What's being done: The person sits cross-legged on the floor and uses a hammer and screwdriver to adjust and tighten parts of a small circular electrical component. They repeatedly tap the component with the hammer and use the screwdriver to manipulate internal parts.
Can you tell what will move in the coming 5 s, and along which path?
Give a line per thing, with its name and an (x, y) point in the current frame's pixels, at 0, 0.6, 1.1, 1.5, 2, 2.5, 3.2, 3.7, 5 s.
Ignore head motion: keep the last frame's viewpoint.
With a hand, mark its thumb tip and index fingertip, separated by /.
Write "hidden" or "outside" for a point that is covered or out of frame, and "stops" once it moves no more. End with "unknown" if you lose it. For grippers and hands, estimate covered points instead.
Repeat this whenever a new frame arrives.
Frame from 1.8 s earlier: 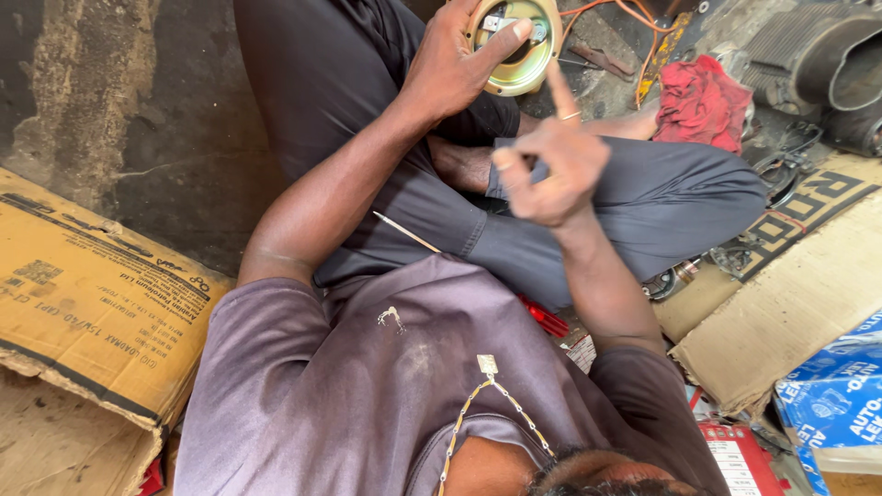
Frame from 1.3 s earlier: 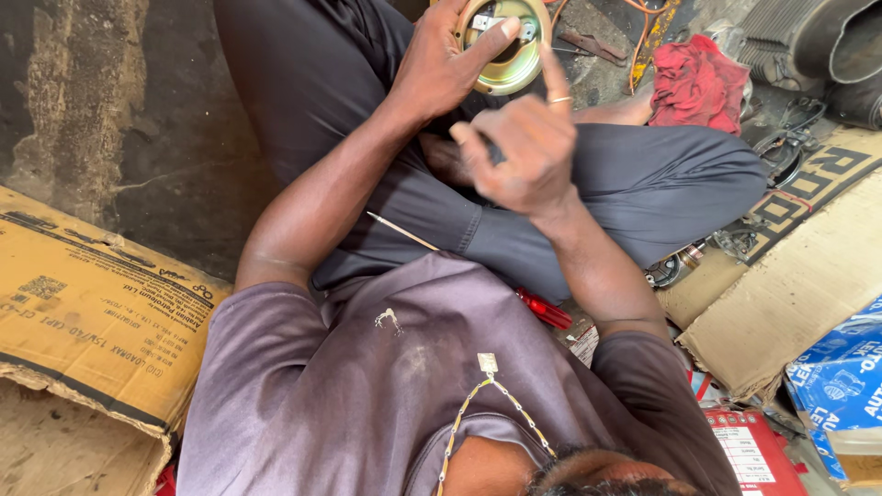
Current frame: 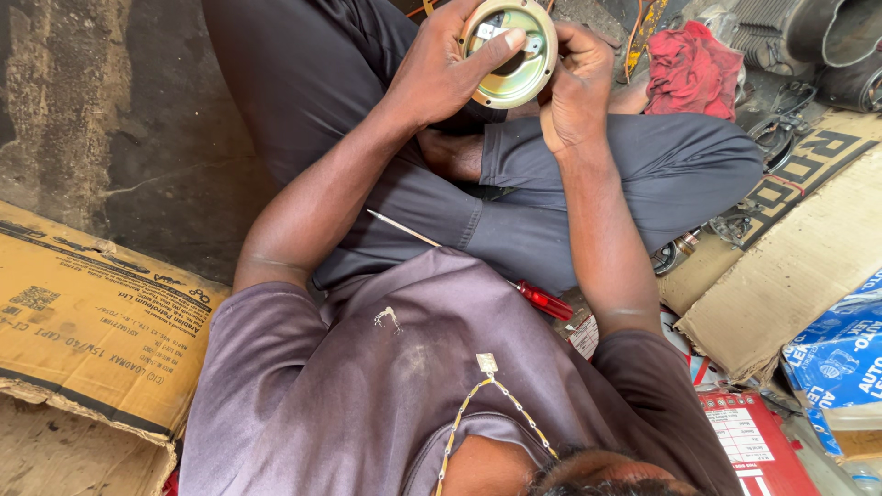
round brass-colored metal horn housing: (509, 52) (512, 55) (507, 53) (507, 62) (509, 69) (505, 69) (500, 63) (491, 32) (488, 37)
left hand: (520, 40)/(521, 20) (520, 40)/(524, 20) (516, 40)/(520, 20) (521, 53)/(518, 12) (522, 63)/(522, 22) (517, 62)/(519, 18) (507, 51)/(509, 35) (486, 10)/(489, 18) (481, 14)/(475, 24)
right hand: (531, 45)/(534, 29) (535, 45)/(536, 33) (551, 51)/(558, 10) (523, 86)/(536, 47) (534, 81)/(540, 61) (526, 79)/(533, 51) (537, 74)/(563, 24) (465, 119)/(481, 128) (559, 51)/(562, 24)

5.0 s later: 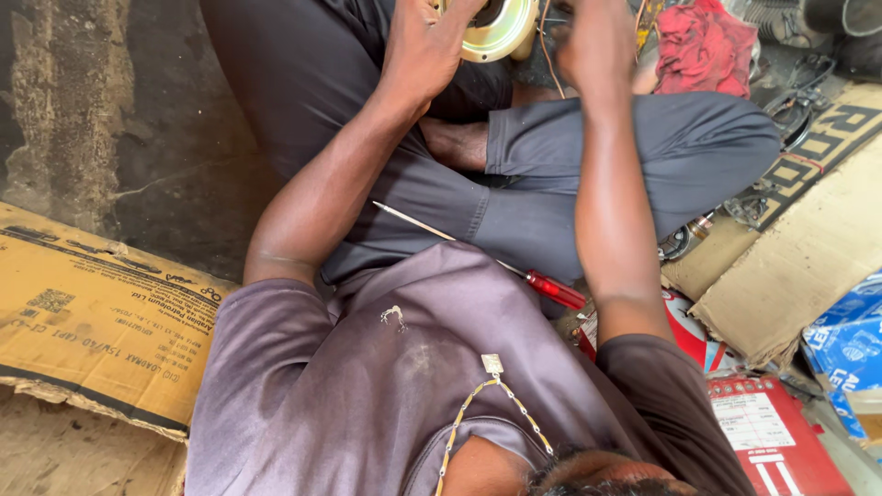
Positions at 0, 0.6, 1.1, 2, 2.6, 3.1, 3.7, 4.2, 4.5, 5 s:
round brass-colored metal horn housing: (489, 17) (487, 12) (487, 8) (495, 22) (497, 23) (498, 26) (499, 28) (508, 32) (508, 33) (498, 27)
small hammer with cream plastic head: hidden (663, 5) (523, 126) (507, 126) (507, 128) (505, 133) (508, 133) (506, 136) (506, 137) (580, 142)
left hand: outside/(476, 3) outside outside outside/(488, 3) outside/(490, 3) outside/(494, 3) (499, 4)/(494, 4) (509, 8)/(509, 10) (509, 7)/(512, 12) (499, 2)/(499, 5)
right hand: (567, 28)/outside outside (508, 64)/(522, 70) (512, 66)/(523, 77) (509, 65)/(522, 78) (508, 76)/(522, 89) (508, 76)/(523, 87) (511, 84)/(527, 89) (510, 84)/(526, 92) (582, 85)/(593, 81)

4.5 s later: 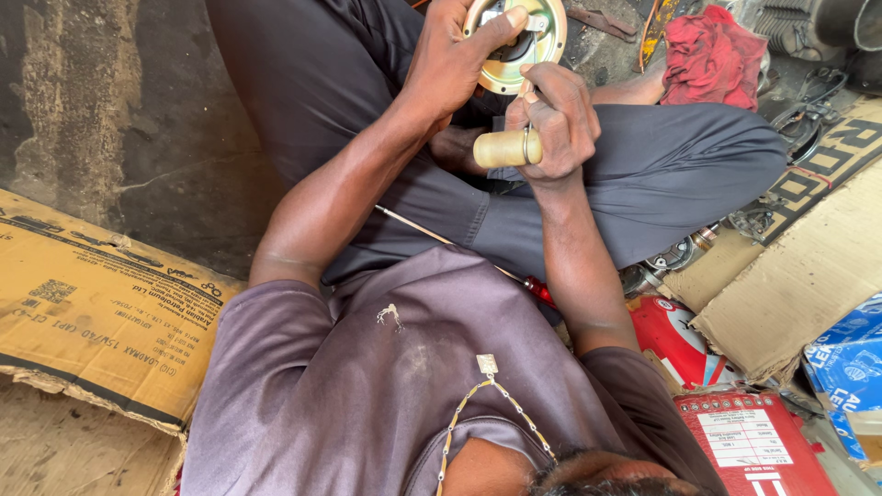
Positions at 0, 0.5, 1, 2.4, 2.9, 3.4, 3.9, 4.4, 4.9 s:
round brass-colored metal horn housing: (515, 41) (505, 35) (531, 51) (527, 52) (508, 43) (510, 41) (515, 48) (514, 48) (507, 45)
small hammer with cream plastic head: (510, 146) (584, 154) (547, 103) (584, 98) (662, 97) (572, 162) (533, 156) (532, 154) (535, 169)
left hand: (517, 16)/(520, 20) (507, 11)/(507, 13) (531, 43)/(535, 6) (542, 36)/(546, 28) (521, 21)/(515, 8) (519, 11)/(507, 6) (525, 20)/(525, 19) (522, 21)/(518, 23) (518, 17)/(511, 20)
right hand: (515, 94)/(531, 102) (588, 98)/(599, 93) (540, 57)/(563, 18) (574, 52)/(586, 18) (654, 72)/(631, 31) (543, 71)/(567, 89) (529, 63)/(543, 88) (528, 61)/(544, 88) (527, 74)/(543, 103)

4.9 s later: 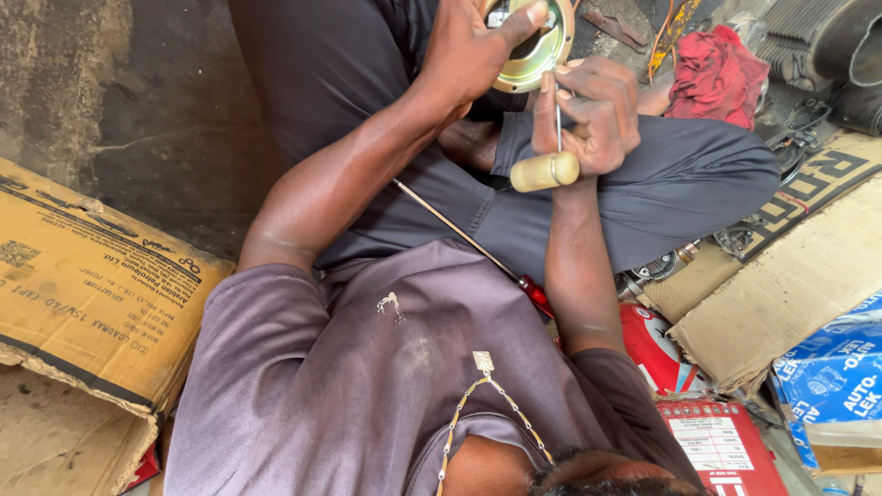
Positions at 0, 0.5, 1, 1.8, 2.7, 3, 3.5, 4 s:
round brass-colored metal horn housing: (526, 40) (527, 44) (530, 49) (529, 57) (524, 59) (524, 59) (531, 51) (482, 25)
small hammer with cream plastic head: (547, 167) (568, 152) (590, 148) (569, 162) (566, 154) (571, 155) (618, 87) (565, 41)
left hand: (541, 13)/(533, 15) (546, 19)/(537, 18) (546, 20)/(543, 19) (538, 23)/(542, 23) (535, 27)/(535, 27) (535, 30)/(536, 27) (546, 28)/(534, 38) outside
right hand: (548, 70)/(563, 101) (561, 56)/(576, 83) (571, 57)/(585, 74) (562, 65)/(576, 89) (558, 63)/(574, 88) (559, 65)/(576, 92) (601, 50)/(618, 45) (578, 74)/(600, 51)

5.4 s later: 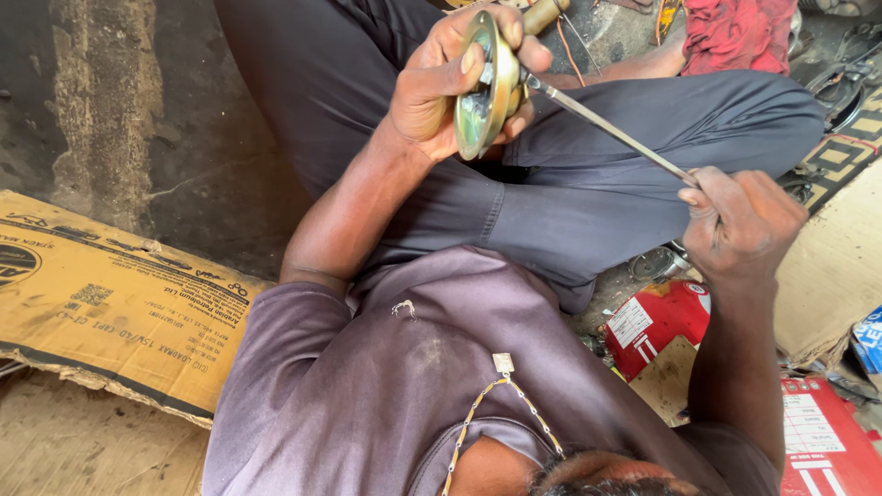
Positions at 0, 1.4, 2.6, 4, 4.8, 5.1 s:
round brass-colored metal horn housing: (487, 85) (498, 113) (499, 113) (519, 113) (553, 143) (544, 134)
long red-handled screwdriver: (650, 154) (684, 170) (700, 174) (666, 162) (679, 164) (666, 164)
left hand: (470, 55)/(505, 46) (480, 85)/(521, 74) (486, 84)/(527, 82) (524, 85)/(563, 79) (566, 124)/(594, 91) (550, 114)/(591, 93)
right hand: (685, 185)/(699, 180) (728, 181)/(749, 181) (750, 193)/(763, 181) (719, 176)/(750, 185) (736, 158)/(739, 165) (716, 169)/(731, 169)

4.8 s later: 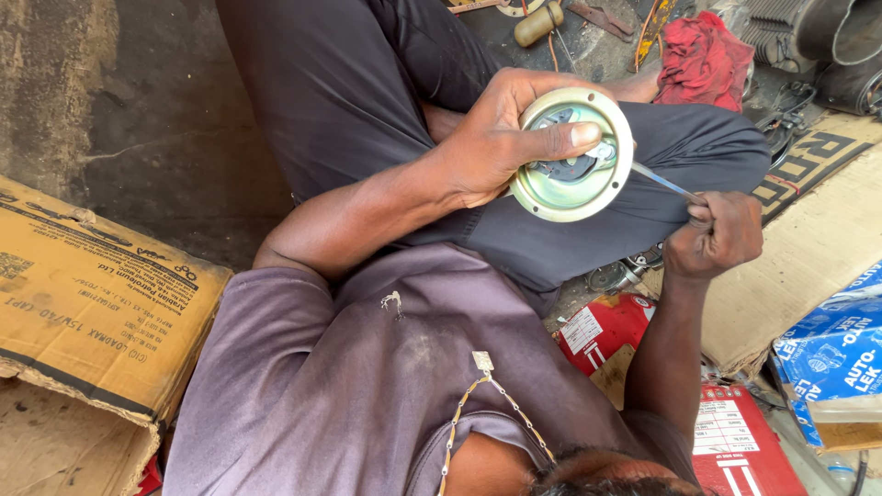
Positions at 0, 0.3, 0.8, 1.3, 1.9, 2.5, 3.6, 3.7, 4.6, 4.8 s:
round brass-colored metal horn housing: (571, 154) (567, 144) (549, 129) (548, 145) (550, 133) (556, 140) (561, 139) (560, 139) (564, 147) (562, 147)
long red-handled screwdriver: (675, 187) (667, 186) (658, 192) (658, 205) (662, 193) (663, 183) (661, 183) stops
left hand: (589, 137)/(612, 110) (581, 126)/(612, 112) (556, 96)/(592, 100) (559, 119)/(588, 129) (561, 104)/(592, 113) (567, 125)/(616, 99) (573, 123)/(620, 106) (573, 124)/(619, 104) (587, 140)/(609, 116) (584, 140)/(607, 119)
right hand: (704, 189)/(703, 196) (690, 197)/(698, 198) (691, 206)/(695, 209) (692, 211)/(686, 219) (690, 203)/(693, 209) (688, 202)/(687, 201) (686, 192)/(685, 196) (674, 195)/(672, 202) (663, 194)/(682, 197) (663, 196)/(680, 200)

